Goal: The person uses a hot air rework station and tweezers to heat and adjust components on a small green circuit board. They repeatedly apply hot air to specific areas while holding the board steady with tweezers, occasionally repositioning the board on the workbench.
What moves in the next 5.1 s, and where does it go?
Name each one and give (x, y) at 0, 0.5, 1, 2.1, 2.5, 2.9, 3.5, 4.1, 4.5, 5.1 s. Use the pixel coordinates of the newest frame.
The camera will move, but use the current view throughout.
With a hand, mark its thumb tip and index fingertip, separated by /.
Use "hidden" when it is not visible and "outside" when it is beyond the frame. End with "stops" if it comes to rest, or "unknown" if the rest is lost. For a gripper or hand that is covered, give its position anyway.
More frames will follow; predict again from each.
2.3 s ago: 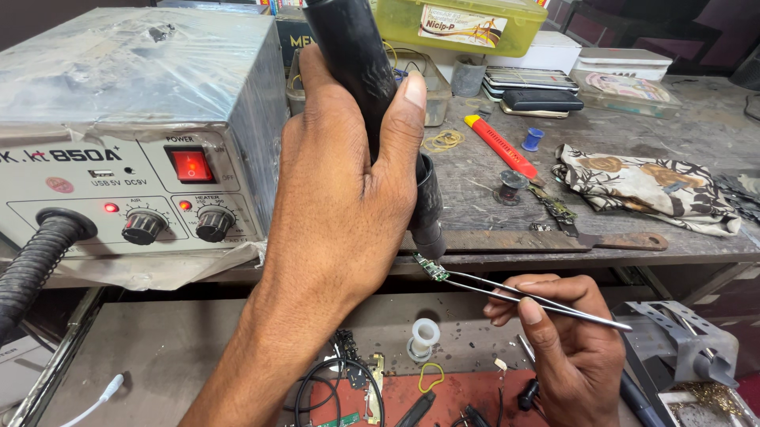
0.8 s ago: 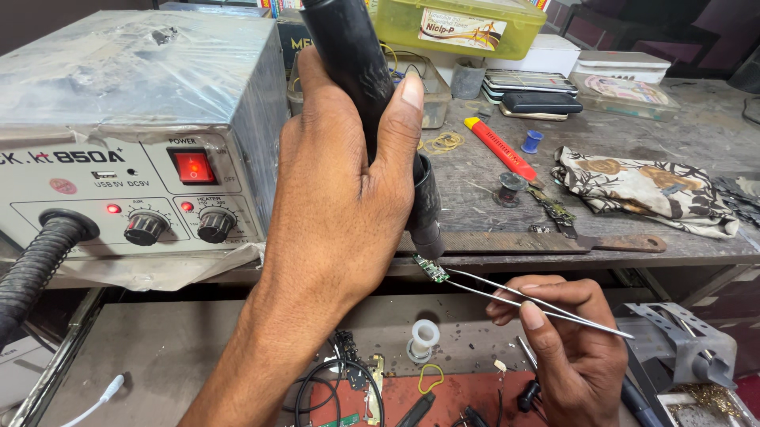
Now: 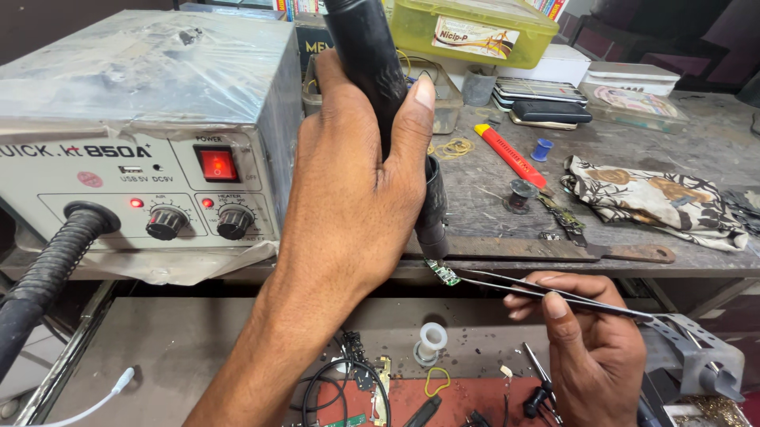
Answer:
black hot air gun handpiece: (391, 126) (392, 124) (390, 123) (398, 112) (394, 113) (392, 110) (396, 115) stops
metal tweezers: (552, 295) (564, 273) (560, 259) (547, 246) (549, 246) (565, 280) (564, 297) (543, 335) stops
left hand: (422, 85)/(386, 64) (422, 85)/(381, 75) (417, 83)/(377, 74) (430, 71)/(391, 55) (426, 77)/(390, 57) (426, 74)/(389, 51) (425, 79)/(384, 76) (432, 75)/(390, 65) (433, 76)/(395, 72) (430, 81)/(390, 82)
right hand: (551, 299)/(546, 284) (573, 269)/(558, 266) (544, 259)/(538, 257) (539, 243)/(535, 243) (533, 247)/(531, 245) (549, 276)/(537, 268) (537, 291)/(546, 273) (509, 321)/(527, 304) (514, 319)/(505, 303) (503, 311)/(509, 304)

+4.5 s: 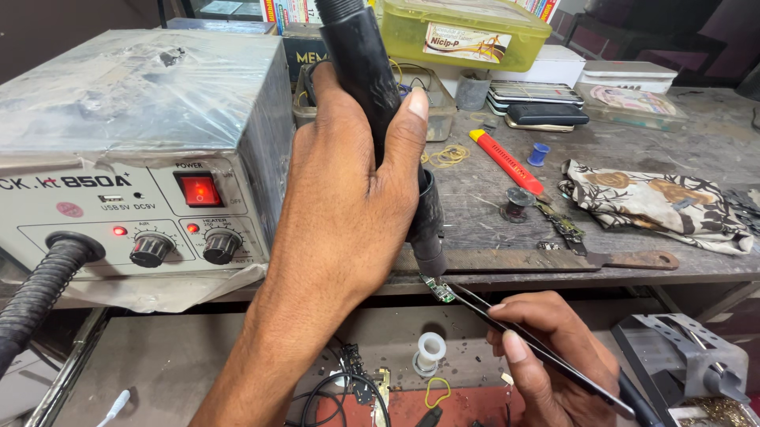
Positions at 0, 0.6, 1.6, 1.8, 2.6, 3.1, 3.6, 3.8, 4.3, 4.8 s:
metal tweezers: (540, 349) (544, 346) (527, 360) (526, 361) (527, 360) (526, 362) stops
right hand: (511, 331)/(502, 315) (500, 323)/(506, 316) (488, 335)/(493, 323) (486, 338)/(494, 322) (487, 339)/(495, 325) (484, 341)/(495, 326) (487, 342)/(495, 331) stops

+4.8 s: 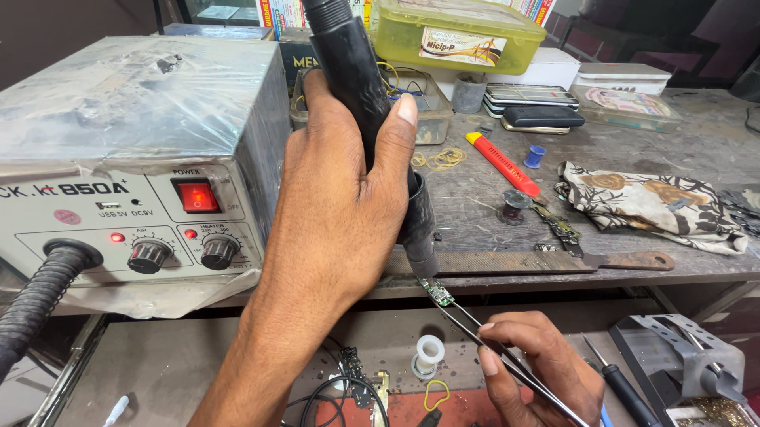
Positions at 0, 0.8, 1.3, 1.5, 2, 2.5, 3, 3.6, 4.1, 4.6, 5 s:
metal tweezers: (519, 366) (508, 366) (513, 364) (509, 365) (509, 365) (505, 365) (508, 365) (501, 365) stops

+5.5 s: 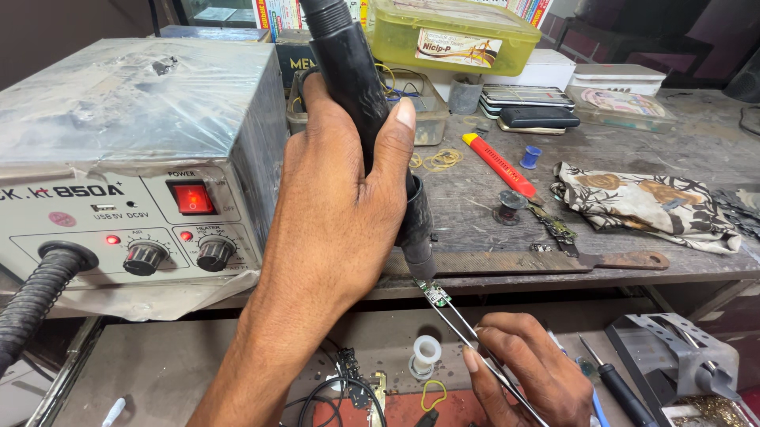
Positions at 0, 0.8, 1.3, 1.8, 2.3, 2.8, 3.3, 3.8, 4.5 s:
black hot air gun handpiece: (374, 142) (374, 143) (376, 144) (374, 143) (375, 143) (374, 143) (386, 146) (403, 155) (403, 154)
left hand: (403, 105)/(366, 103) (403, 108)/(368, 104) (405, 108)/(367, 103) (403, 106)/(365, 96) (401, 108)/(365, 102) (402, 105)/(365, 99) (416, 109)/(381, 108) (434, 120)/(395, 122) (436, 120)/(399, 126)

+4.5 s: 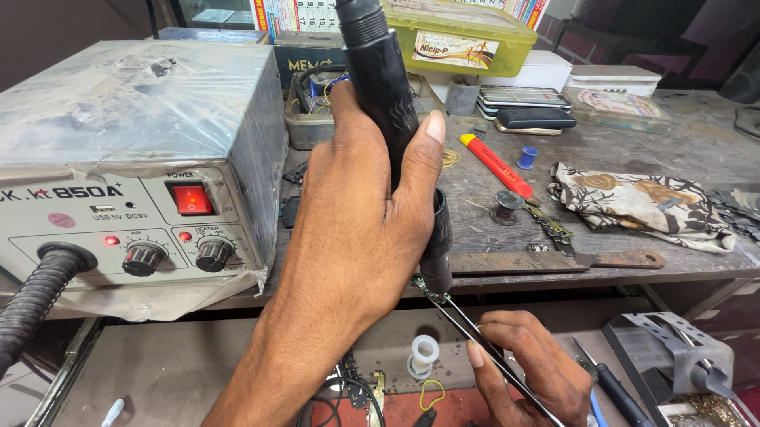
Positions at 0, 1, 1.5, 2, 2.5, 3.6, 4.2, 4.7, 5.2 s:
black hot air gun handpiece: (401, 154) (380, 141) (379, 144) (380, 145) (375, 142) stops
metal tweezers: (503, 365) (506, 362) (520, 357) (512, 362) (507, 366) (499, 365) stops
left hand: (434, 120)/(397, 125) (414, 104)/(373, 99) (412, 107)/(371, 106) (411, 112)/(372, 110) (408, 107)/(366, 95) stops
right hand: (474, 342)/(482, 331) (480, 339)/(488, 332) (492, 333)/(499, 327) (484, 337)/(492, 331) (477, 339)/(484, 331) (470, 343)/(478, 334) stops

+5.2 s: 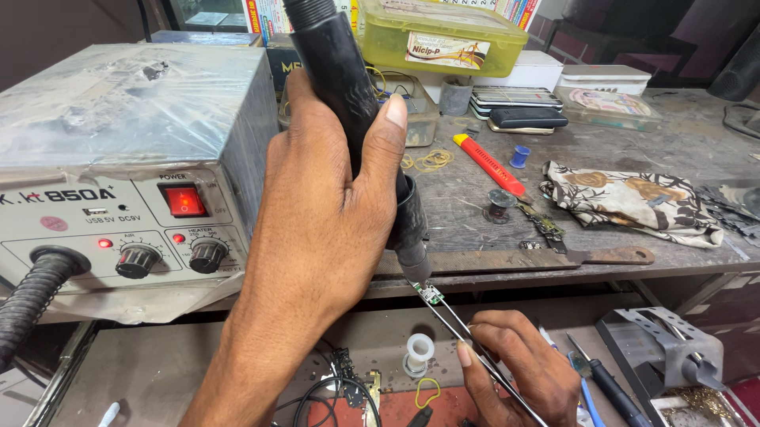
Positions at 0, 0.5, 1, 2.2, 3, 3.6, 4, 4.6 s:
metal tweezers: (492, 364) (492, 365) (485, 367) (506, 358) (586, 308) (593, 290) (588, 283) (591, 295)
tiny silver charging port connector: (431, 294) (430, 296) (425, 299) (438, 285) (516, 253) (531, 241) (529, 239) (524, 242)
right hand: (463, 343)/(471, 333) (464, 344)/(470, 334) (461, 347)/(466, 336) (479, 331)/(487, 325) (554, 276)/(566, 286) (560, 260)/(577, 273) (557, 258)/(573, 270) (555, 262)/(571, 269)

